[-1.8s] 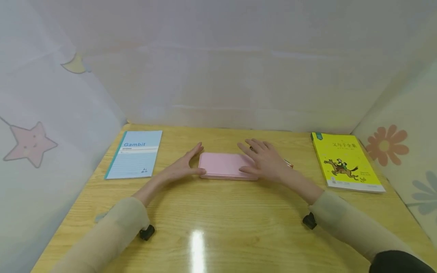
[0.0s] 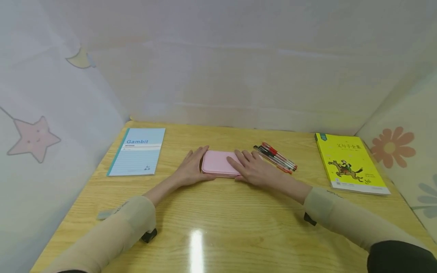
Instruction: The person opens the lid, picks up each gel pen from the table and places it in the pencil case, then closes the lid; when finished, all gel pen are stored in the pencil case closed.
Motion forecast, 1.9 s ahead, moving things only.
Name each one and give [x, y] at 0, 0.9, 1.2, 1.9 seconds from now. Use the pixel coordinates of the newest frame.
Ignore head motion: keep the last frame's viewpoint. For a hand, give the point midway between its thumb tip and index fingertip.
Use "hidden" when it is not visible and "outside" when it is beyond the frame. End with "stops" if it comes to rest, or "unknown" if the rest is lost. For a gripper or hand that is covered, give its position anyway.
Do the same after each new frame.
right hand: [226, 168] [226, 167] [227, 163] [239, 132]

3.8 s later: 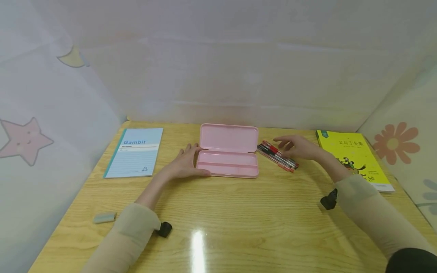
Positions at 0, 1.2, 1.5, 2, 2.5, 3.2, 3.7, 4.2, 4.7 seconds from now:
red gel pen: [279, 152] [282, 153] [284, 150] [287, 138] [265, 130] [236, 141] [233, 150] [234, 152] [233, 155]
right hand: [272, 148] [273, 152] [275, 148] [279, 137] [259, 130] [227, 139] [224, 148] [226, 151] [225, 154]

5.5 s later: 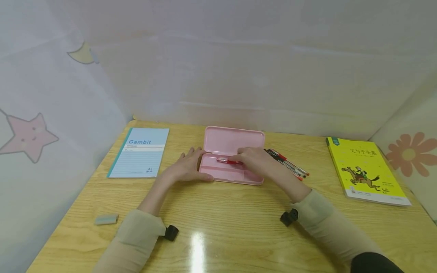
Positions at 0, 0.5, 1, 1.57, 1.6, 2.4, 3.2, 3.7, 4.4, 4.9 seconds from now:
red gel pen: [290, 162] [290, 162] [290, 162] [290, 162] [290, 162] [290, 162] [289, 161] [290, 162] [291, 148] [278, 127]
right hand: [228, 162] [248, 147] [277, 141] [281, 149] [280, 150] [278, 157] [279, 161] [280, 160] [283, 145] [271, 125]

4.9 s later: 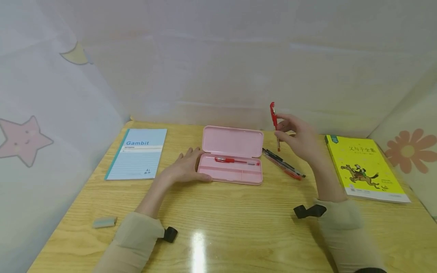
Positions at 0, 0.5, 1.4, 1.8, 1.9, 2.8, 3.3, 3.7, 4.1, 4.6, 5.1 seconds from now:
red gel pen: [276, 127] [247, 134] [233, 157] [233, 159] [233, 159] [236, 159] stops
right hand: [269, 125] [239, 131] [224, 157] [224, 161] [224, 161] [227, 162] [229, 162] [244, 148] [266, 143] [276, 149] [275, 155]

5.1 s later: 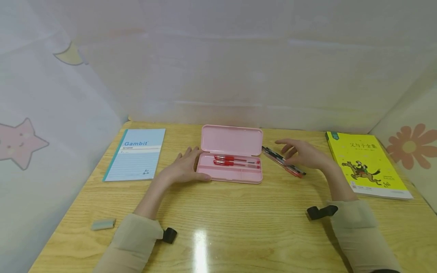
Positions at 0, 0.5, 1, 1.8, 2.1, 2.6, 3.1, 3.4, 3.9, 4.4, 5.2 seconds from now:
black capped gel pen: [285, 162] [285, 162] [286, 161] [288, 160] [289, 156] [289, 149] [282, 140] [268, 133] [244, 133] [239, 145] [235, 156]
right hand: [275, 153] [274, 156] [274, 157] [277, 155] [278, 152] [280, 144] [274, 133] [261, 127] [236, 128] [229, 140] [226, 153]

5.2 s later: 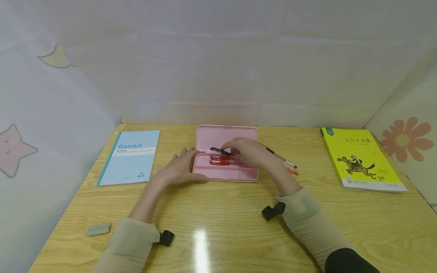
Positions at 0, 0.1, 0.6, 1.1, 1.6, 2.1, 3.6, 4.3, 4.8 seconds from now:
clear gel pen with black grip: [279, 155] [279, 155] [279, 155] [279, 155] [279, 155] [279, 155] [279, 155] [278, 155] [280, 146]
right hand: [221, 153] [222, 154] [222, 158] [224, 152] [254, 135] [271, 139] [268, 154] [269, 154] [271, 143]

